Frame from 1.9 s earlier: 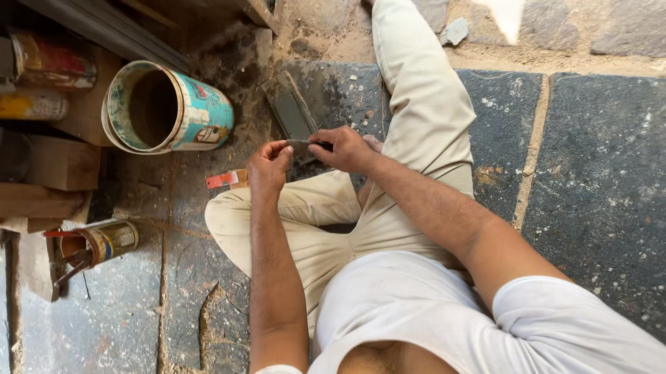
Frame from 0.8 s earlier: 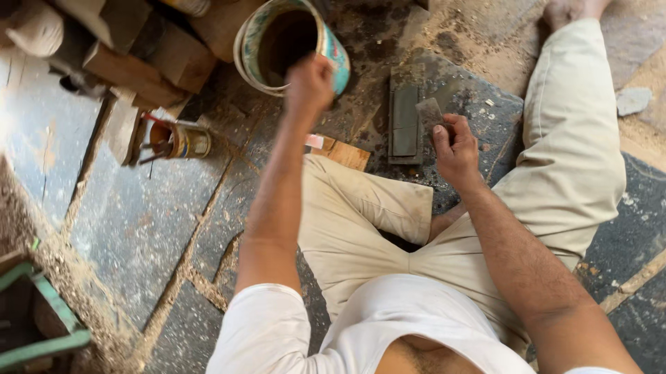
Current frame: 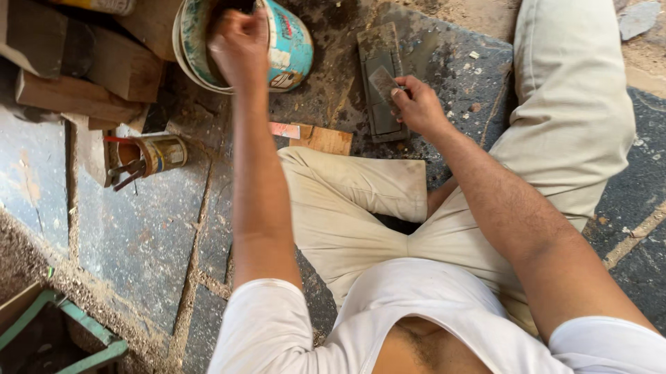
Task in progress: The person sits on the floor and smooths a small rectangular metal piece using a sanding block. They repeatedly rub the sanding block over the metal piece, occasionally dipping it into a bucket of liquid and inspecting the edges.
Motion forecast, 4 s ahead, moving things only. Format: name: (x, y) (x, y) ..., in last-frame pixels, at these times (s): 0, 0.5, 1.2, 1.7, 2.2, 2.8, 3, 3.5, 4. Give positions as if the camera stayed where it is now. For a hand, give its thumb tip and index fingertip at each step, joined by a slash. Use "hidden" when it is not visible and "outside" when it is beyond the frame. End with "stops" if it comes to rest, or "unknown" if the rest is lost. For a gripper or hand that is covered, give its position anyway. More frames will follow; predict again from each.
small rectangular metal blade: (385, 86) (394, 101) (373, 86) (376, 83) (376, 68) (362, 87) (383, 87) (388, 91) (395, 99)
left hand: (266, 8)/(259, 22) (379, 116)/(394, 86) (363, 71)/(352, 58) (359, 59)/(357, 58) (346, 74)/(346, 73) (386, 102)/(374, 70) (395, 108)/(380, 67) (397, 111)/(384, 75) (400, 116)/(395, 77)
right hand: (394, 92)/(392, 87) (393, 86)/(384, 84) (387, 87)/(380, 78) (388, 85)/(381, 78) (396, 76)/(387, 69) (396, 75)/(390, 61) (407, 82)/(389, 65) (410, 94)/(389, 75) (414, 86)/(396, 86)

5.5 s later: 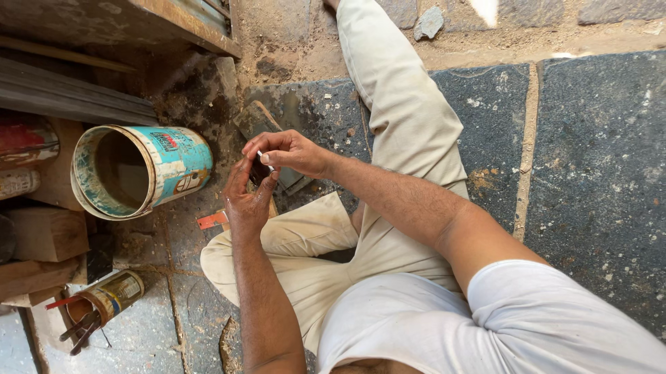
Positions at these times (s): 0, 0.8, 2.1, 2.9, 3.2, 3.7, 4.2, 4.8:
small rectangular metal blade: (261, 167) (266, 166) (262, 170) (264, 168) (259, 170) (244, 156) (266, 177) (291, 175)
left hand: (280, 173)/(257, 152) (285, 174)/(262, 150) (280, 175)/(258, 153) (282, 175)/(260, 153) (278, 174)/(256, 152) (252, 166)/(245, 150) (250, 181)/(249, 175) (271, 184)/(270, 171)
right hand: (265, 159)/(253, 158) (264, 143)/(257, 156) (263, 160)/(254, 161) (262, 149)/(256, 159) (262, 161)/(253, 160) (264, 171)/(252, 144) (286, 182)/(291, 178) (299, 185)/(303, 175)

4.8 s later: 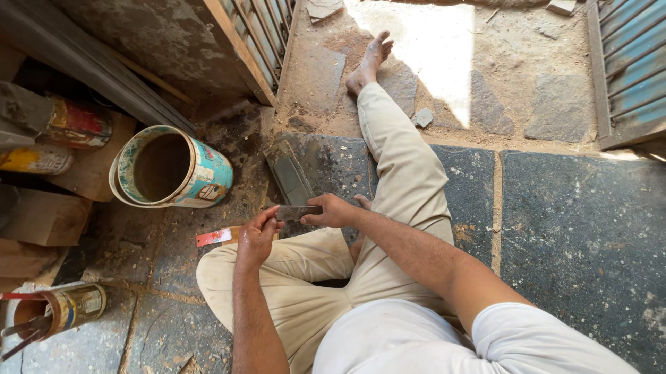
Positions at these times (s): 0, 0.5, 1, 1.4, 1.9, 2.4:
small rectangular metal blade: (297, 213) (300, 213) (311, 213) (313, 210) (325, 140) (327, 181)
left hand: (277, 217)/(278, 207) (287, 209)/(284, 204) (296, 210)/(295, 209) (299, 208)/(298, 210) (285, 197)/(289, 200) (312, 208)/(307, 191)
right hand: (303, 222)/(306, 216) (302, 224)/(307, 222) (312, 224)/(319, 223) (316, 219)/(323, 224) (328, 160)/(328, 155) (327, 179)/(329, 189)

